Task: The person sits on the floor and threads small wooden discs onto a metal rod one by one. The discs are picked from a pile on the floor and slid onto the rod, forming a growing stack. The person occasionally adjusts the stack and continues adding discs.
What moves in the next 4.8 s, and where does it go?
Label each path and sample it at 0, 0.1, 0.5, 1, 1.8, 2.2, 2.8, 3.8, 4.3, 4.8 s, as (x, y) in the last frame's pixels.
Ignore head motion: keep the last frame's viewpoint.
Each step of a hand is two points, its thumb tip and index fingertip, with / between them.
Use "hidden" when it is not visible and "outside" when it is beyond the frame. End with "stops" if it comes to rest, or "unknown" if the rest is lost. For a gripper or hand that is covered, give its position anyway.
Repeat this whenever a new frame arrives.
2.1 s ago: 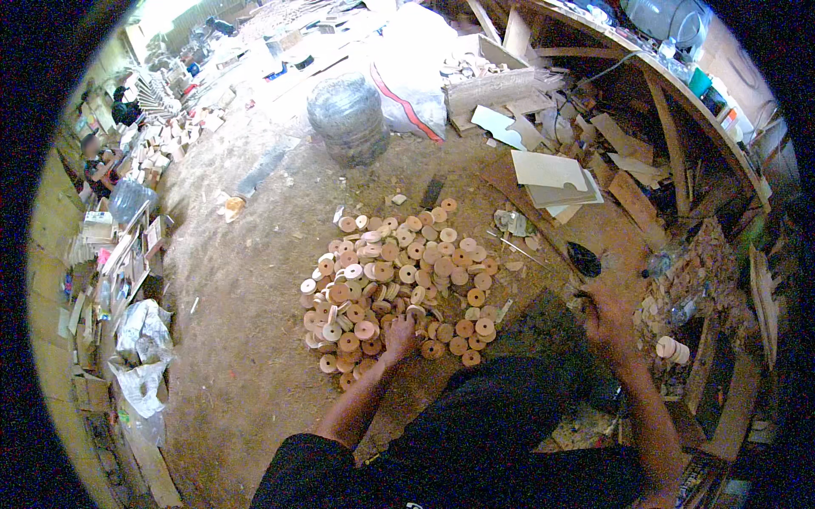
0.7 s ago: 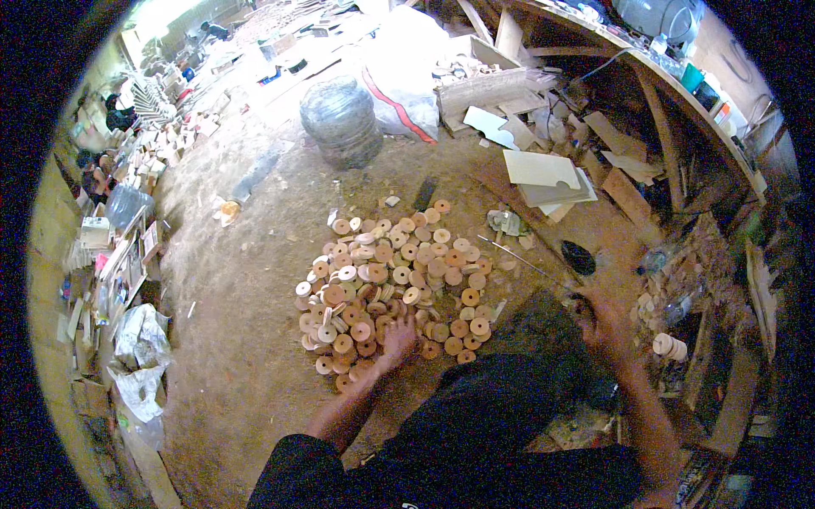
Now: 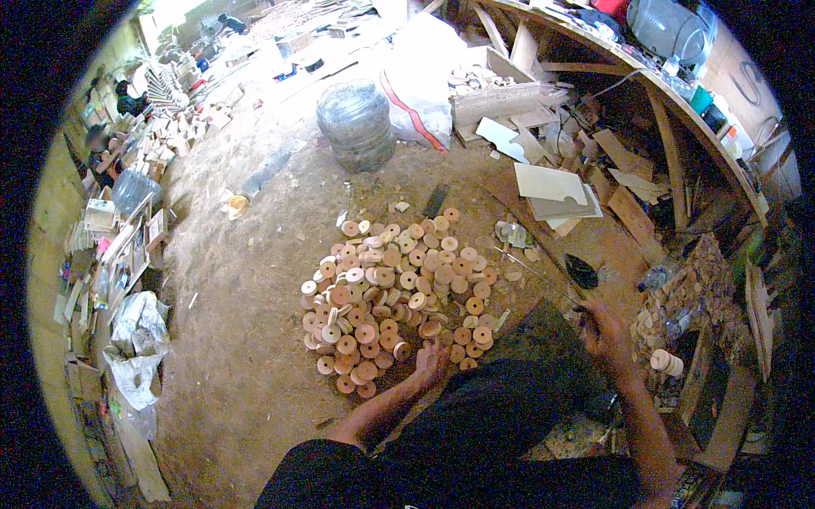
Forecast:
thin metal rod: (532, 271) (531, 272) (529, 277) (503, 320) (509, 314) (512, 323) (516, 321) (534, 323) (552, 292) (533, 285)
bunch of wooden discs: hidden hidden (430, 348) (417, 293) (426, 286) (445, 294) (449, 299) (504, 313) (624, 340) hidden
left hand: (444, 353)/(440, 337) (446, 354)/(441, 338) (441, 362)/(444, 347) (417, 296)/(419, 273) (424, 289)/(431, 267) (453, 314)/(462, 287) (443, 289)/(452, 273) (486, 298)/(495, 276) (514, 265)/(530, 238) (437, 326)/(427, 317)
right hand: (591, 321)/(583, 306) (588, 323)/(581, 307) (586, 324)/(578, 310) (555, 349)/(538, 327) (557, 348)/(539, 321) (557, 355)/(540, 329) (563, 352)/(543, 326) (555, 351)/(540, 323) (568, 340)/(567, 324) (562, 331)/(561, 318)

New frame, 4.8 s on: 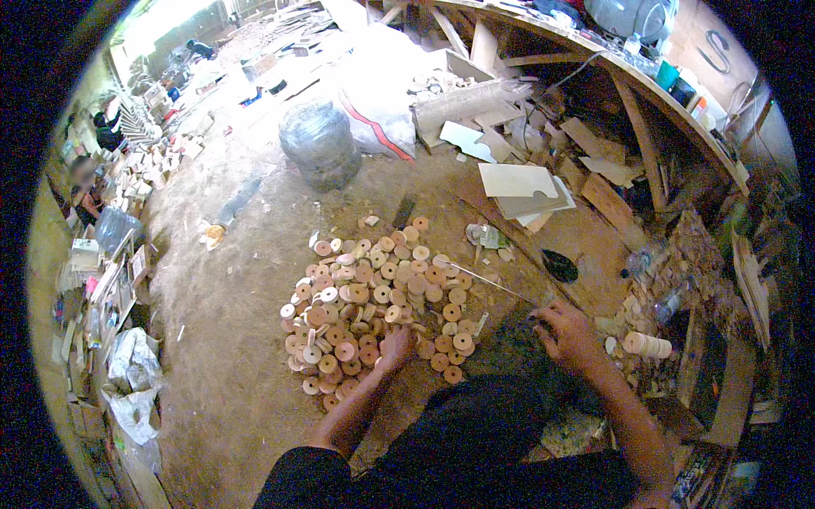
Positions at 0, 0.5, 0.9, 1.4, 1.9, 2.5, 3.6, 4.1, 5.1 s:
thin metal rod: (502, 288) (498, 292) (497, 295) (497, 298) (496, 302) stops
left hand: (419, 336)/(409, 328) (413, 343)/(412, 324) (413, 357)/(419, 338) (410, 342)/(408, 327) (430, 352)/(436, 331) (427, 356)/(432, 335) (428, 327)/(428, 317) (428, 323)/(427, 317) (441, 318)/(439, 314)
right hand: (537, 331)/(535, 318) (535, 334)/(532, 320) (535, 337)/(531, 323) (535, 340)/(531, 326) (535, 342)/(532, 328) (533, 342)/(531, 329) (534, 342)/(530, 330) (534, 345)/(530, 334) (540, 347)/(537, 337)

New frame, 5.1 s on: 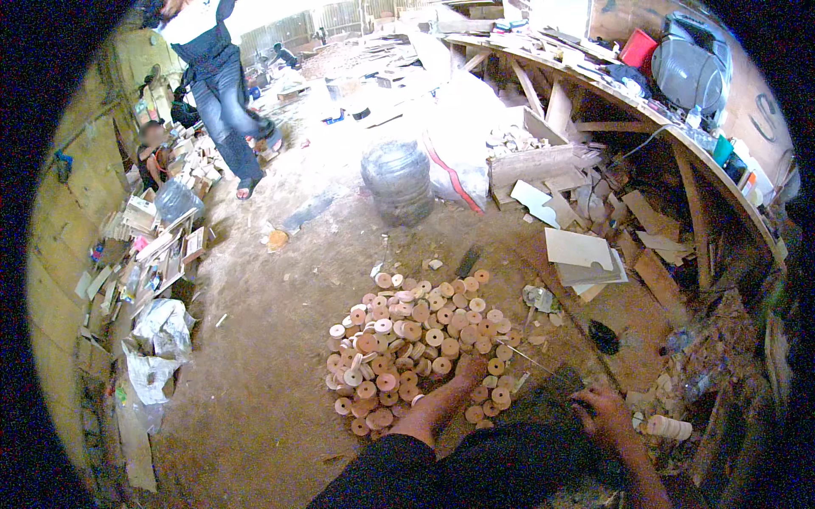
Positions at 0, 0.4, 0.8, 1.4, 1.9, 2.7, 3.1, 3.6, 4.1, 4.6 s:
bunch of wooden discs: hidden hidden hidden (464, 357) (463, 328) (491, 357) (489, 351) (490, 353) (511, 359) (556, 390)
left hand: (482, 370)/(480, 365) (480, 369)/(479, 363) (472, 374)/(474, 371) (476, 363)/(475, 351) (458, 332)/(467, 311) (484, 367)/(491, 340) (478, 342)/(485, 329) (486, 343)/(490, 329) (483, 319)/(507, 320) (549, 366)/(557, 350)
right hand: (575, 409)/(574, 400) (580, 412)/(578, 403) (581, 409)/(578, 399) (594, 401)/(584, 384) (587, 403)/(565, 372) (577, 414)/(559, 381) (582, 407)/(559, 377) (582, 407)/(558, 376) (571, 412)/(561, 377) (575, 407)/(567, 391)

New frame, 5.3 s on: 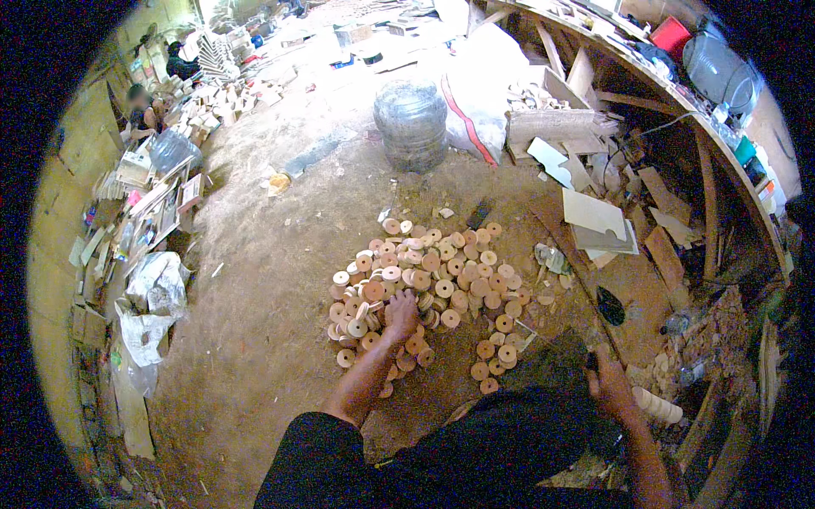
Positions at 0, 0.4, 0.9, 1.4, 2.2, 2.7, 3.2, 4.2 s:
left hand: (412, 307)/(409, 290) (412, 312)/(409, 297) (406, 300)/(405, 289) (430, 314)/(418, 298) (406, 303)/(399, 295) (430, 300)/(411, 292) (434, 299)/(414, 288) (438, 312)/(428, 293)

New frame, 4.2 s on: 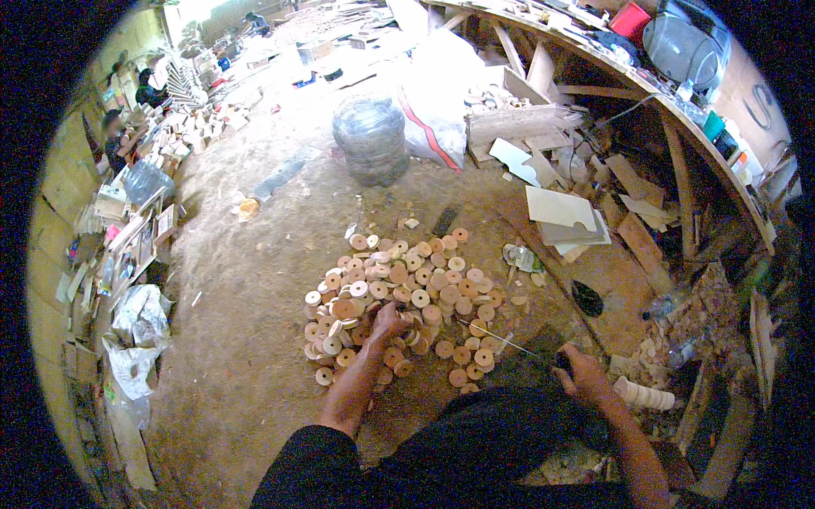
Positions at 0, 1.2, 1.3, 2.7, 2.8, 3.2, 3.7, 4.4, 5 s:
thin metal rod: (520, 347) (519, 347) (519, 347) (517, 347) (516, 345) (518, 347) (519, 348) (518, 345) (514, 330)
bunch of wooden discs: hidden (414, 338) (414, 338) (420, 338) (419, 336) (422, 337) (422, 338) (417, 328) (442, 292)
left hand: (412, 323)/(402, 305) (423, 339)/(406, 317) (421, 340)/(404, 317) (424, 340)/(421, 324) (424, 342)/(419, 325) (430, 340)/(422, 324) (426, 340)/(420, 325) (431, 329)/(425, 316) (440, 297)/(451, 273)
right hand: (555, 372)/(560, 357) (554, 372)/(560, 356) (555, 372)/(561, 356) (555, 371)/(559, 356) (555, 371)/(560, 355) (555, 373)/(560, 354) (556, 372)/(559, 355) (558, 370)/(558, 356) (567, 371)/(544, 340)

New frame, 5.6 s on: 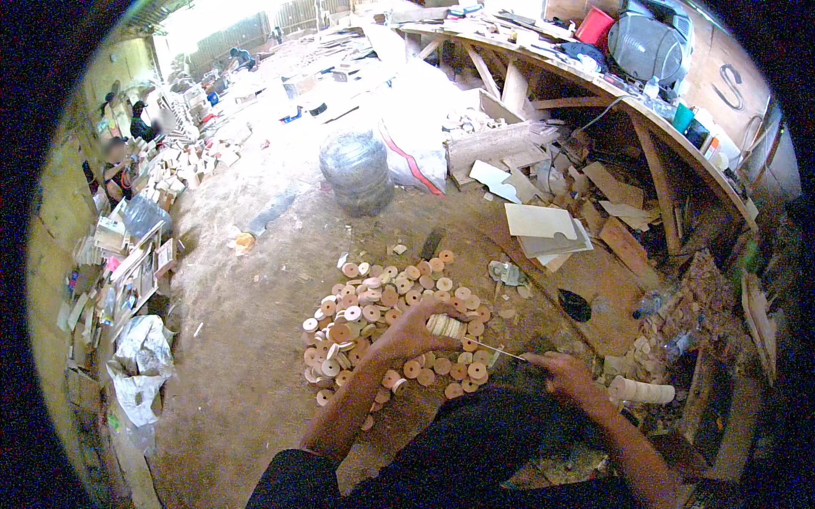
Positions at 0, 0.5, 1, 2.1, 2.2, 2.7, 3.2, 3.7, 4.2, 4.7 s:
thin metal rod: (502, 351) (503, 353) (504, 356) (507, 354) (506, 354) (507, 352) (585, 378) (592, 380) (582, 379) (576, 376)
bunch of wooden discs: (446, 327) (448, 336) (446, 340) (453, 335) (453, 335) (460, 336) (484, 347) (565, 370) (617, 387) (616, 386)
left hand: (461, 345)/(463, 319) (435, 339)/(446, 315) (431, 324)/(442, 314) (431, 316)/(437, 305) (429, 311)/(441, 308) (443, 314)/(453, 314) (471, 334)/(473, 318) (492, 327)/(496, 298) (483, 322)/(485, 293) (457, 373)/(459, 348)
right hand: (549, 382)/(525, 357) (549, 381)/(528, 358) (551, 383)/(527, 359) (552, 382)/(527, 357) (552, 382)/(527, 357) (552, 383)/(529, 356) (528, 377)/(517, 350) (511, 371)/(509, 357) (516, 365)/(515, 356) (513, 369)/(500, 349)

